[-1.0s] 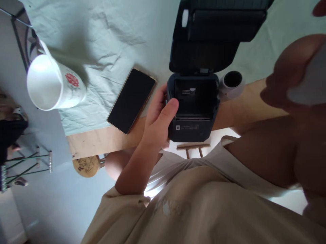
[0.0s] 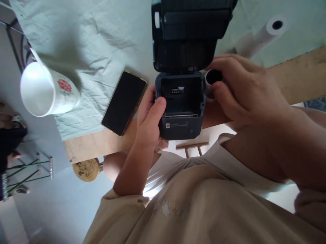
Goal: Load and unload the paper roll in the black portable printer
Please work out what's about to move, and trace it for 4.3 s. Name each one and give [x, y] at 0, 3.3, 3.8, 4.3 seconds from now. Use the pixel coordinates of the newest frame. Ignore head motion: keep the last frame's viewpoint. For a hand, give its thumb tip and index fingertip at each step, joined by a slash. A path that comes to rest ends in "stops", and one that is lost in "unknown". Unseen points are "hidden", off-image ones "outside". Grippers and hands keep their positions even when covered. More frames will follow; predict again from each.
white paper roll with wide black core: [212, 83] [182, 127] [184, 128] [182, 126]
left hand: [162, 90]/[171, 89] [166, 101]/[164, 87] [146, 96]/[156, 80] unknown
right hand: [215, 88]/[202, 66] [184, 112]/[176, 80] [187, 114]/[177, 76] [184, 113]/[174, 78]

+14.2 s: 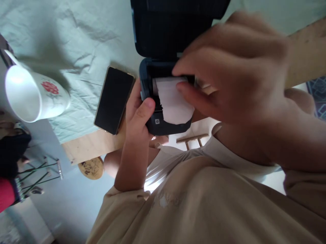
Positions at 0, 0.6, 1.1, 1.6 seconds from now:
white paper roll with narrow core: [172, 93] hidden hidden [250, 17]
left hand: [146, 93]/[158, 77] [141, 94]/[154, 82] [142, 93]/[154, 76] [139, 90]/[152, 76]

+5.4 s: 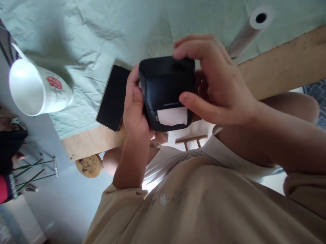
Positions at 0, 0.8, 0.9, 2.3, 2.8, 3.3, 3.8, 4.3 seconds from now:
black portable printer: [167, 92] [175, 96] [174, 96] [172, 94] stops
white paper roll with wide black core: [172, 117] [175, 93] [177, 94] [233, 45] [214, 51] [214, 52] [204, 64] [204, 64]
left hand: [135, 88]/[144, 68] [154, 97]/[155, 69] [154, 100]/[158, 69] [150, 91]/[154, 72] stops
right hand: [182, 98]/[171, 58] [186, 72]/[181, 69] [179, 84]/[182, 83] [220, 34]/[197, 17] [203, 68]/[196, 37] [200, 72]/[203, 41] [220, 72]/[202, 41] [241, 55]/outside

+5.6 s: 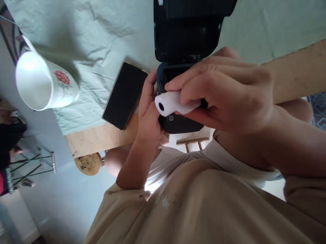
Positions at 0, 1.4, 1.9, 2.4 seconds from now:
white paper roll with narrow core: [177, 103] [187, 100] [185, 123] [191, 121]
left hand: [166, 89]/[166, 75] [185, 122]/[168, 71] unknown

